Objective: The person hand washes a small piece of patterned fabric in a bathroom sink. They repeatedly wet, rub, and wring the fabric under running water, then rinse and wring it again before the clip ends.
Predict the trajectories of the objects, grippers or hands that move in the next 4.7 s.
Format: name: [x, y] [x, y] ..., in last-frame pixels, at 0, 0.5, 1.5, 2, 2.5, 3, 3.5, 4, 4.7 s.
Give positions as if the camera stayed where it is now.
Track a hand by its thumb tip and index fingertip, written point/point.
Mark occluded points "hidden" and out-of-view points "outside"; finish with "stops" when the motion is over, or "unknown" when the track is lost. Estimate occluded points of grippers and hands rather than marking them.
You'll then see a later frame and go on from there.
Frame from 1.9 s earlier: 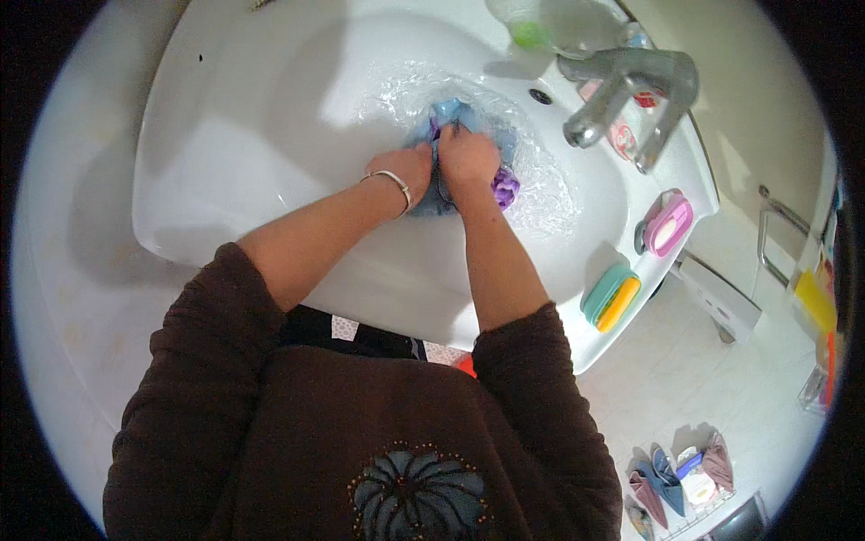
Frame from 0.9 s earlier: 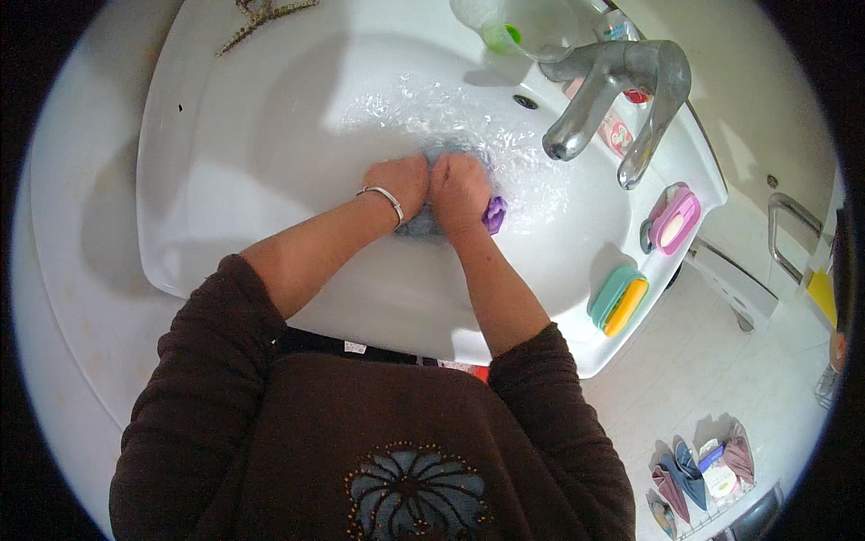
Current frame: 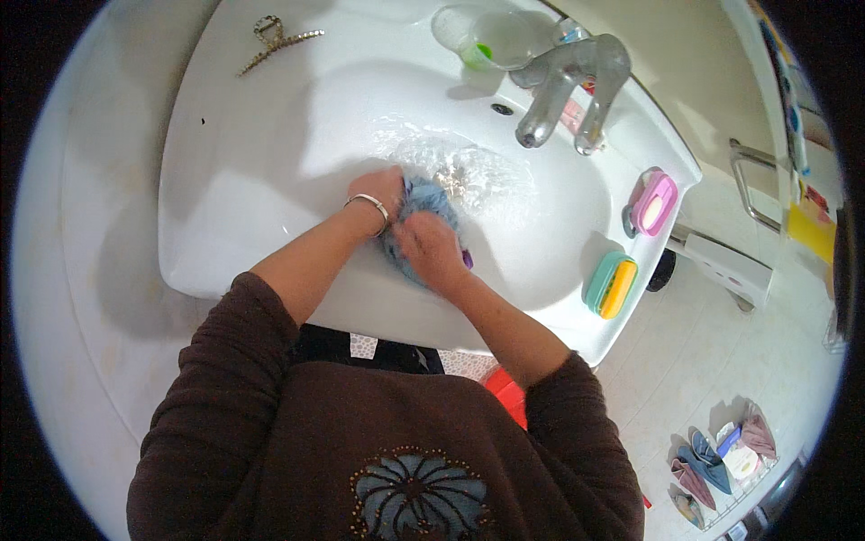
blue fabric with purple flowers: [424, 219] [415, 200] [437, 193] [417, 223] [438, 194] [422, 212] [435, 192] [416, 231] [437, 199]
left hand: [391, 191]/[390, 184] [398, 181]/[394, 180] [402, 215]/[399, 199] [395, 206]/[394, 201] [394, 231]/[404, 201] [395, 198]/[391, 192] [387, 226]/[393, 205] [388, 211]/[387, 205] [369, 226]/[379, 205]
right hand: [399, 233]/[412, 234] [422, 162]/[425, 171] [468, 180]/[476, 164] [420, 196]/[429, 193] [472, 157]/[490, 155] [411, 226]/[422, 214] [465, 142]/[480, 140] [413, 253]/[423, 234] [468, 160]/[485, 146]

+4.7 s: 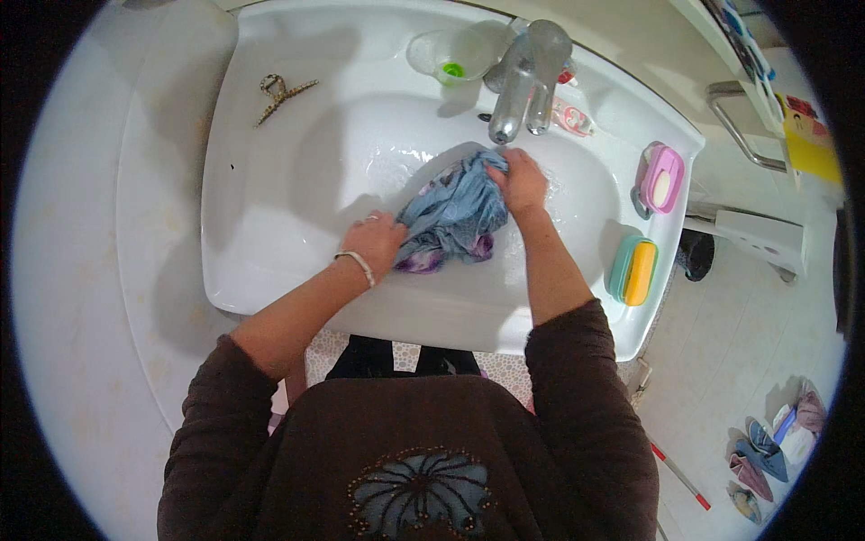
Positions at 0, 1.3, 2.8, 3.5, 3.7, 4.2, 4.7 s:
blue fabric with purple flowers: [453, 212] [462, 217] [437, 234] [463, 208] [444, 225] [436, 229] [438, 231]
left hand: [393, 245]/[400, 225] [412, 231]/[420, 212] [408, 216]/[403, 208] [414, 246]/[426, 222] [411, 233]/[413, 214] [413, 225]/[413, 210] [414, 232]/[411, 226]
right hand: [477, 172]/[492, 156] [487, 211]/[495, 183] [433, 267]/[434, 252] [480, 157]/[497, 159] [452, 225]/[462, 203] [433, 231]/[443, 222] [432, 196]/[444, 201]

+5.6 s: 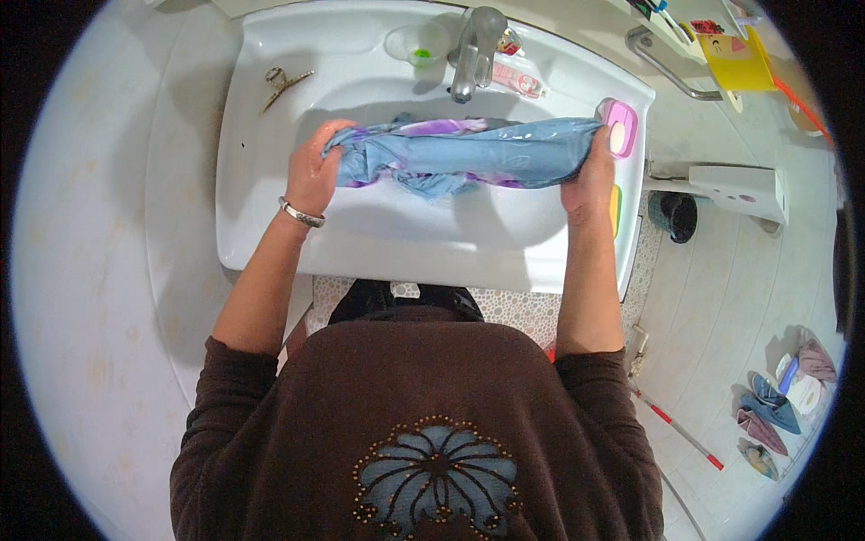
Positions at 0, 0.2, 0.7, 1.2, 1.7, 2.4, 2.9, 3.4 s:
blue fabric with purple flowers: [462, 154] [463, 173] [478, 204] [579, 185] [430, 176] [399, 161] [435, 167] [432, 154]
left hand: [346, 149]/[354, 128] [366, 172]/[366, 156] [432, 230]/[431, 177] [453, 177]/[454, 141] [407, 194]/[414, 152] [337, 144]/[335, 149] [426, 207]/[436, 158] [422, 194]/[431, 150]
right hand: [604, 129]/[575, 124] [564, 144]/[570, 138] [519, 204]/[511, 191] [692, 173]/[656, 143] [441, 199]/[450, 151] [455, 131]/[445, 119] [450, 184]/[449, 149] [447, 171]/[442, 144]

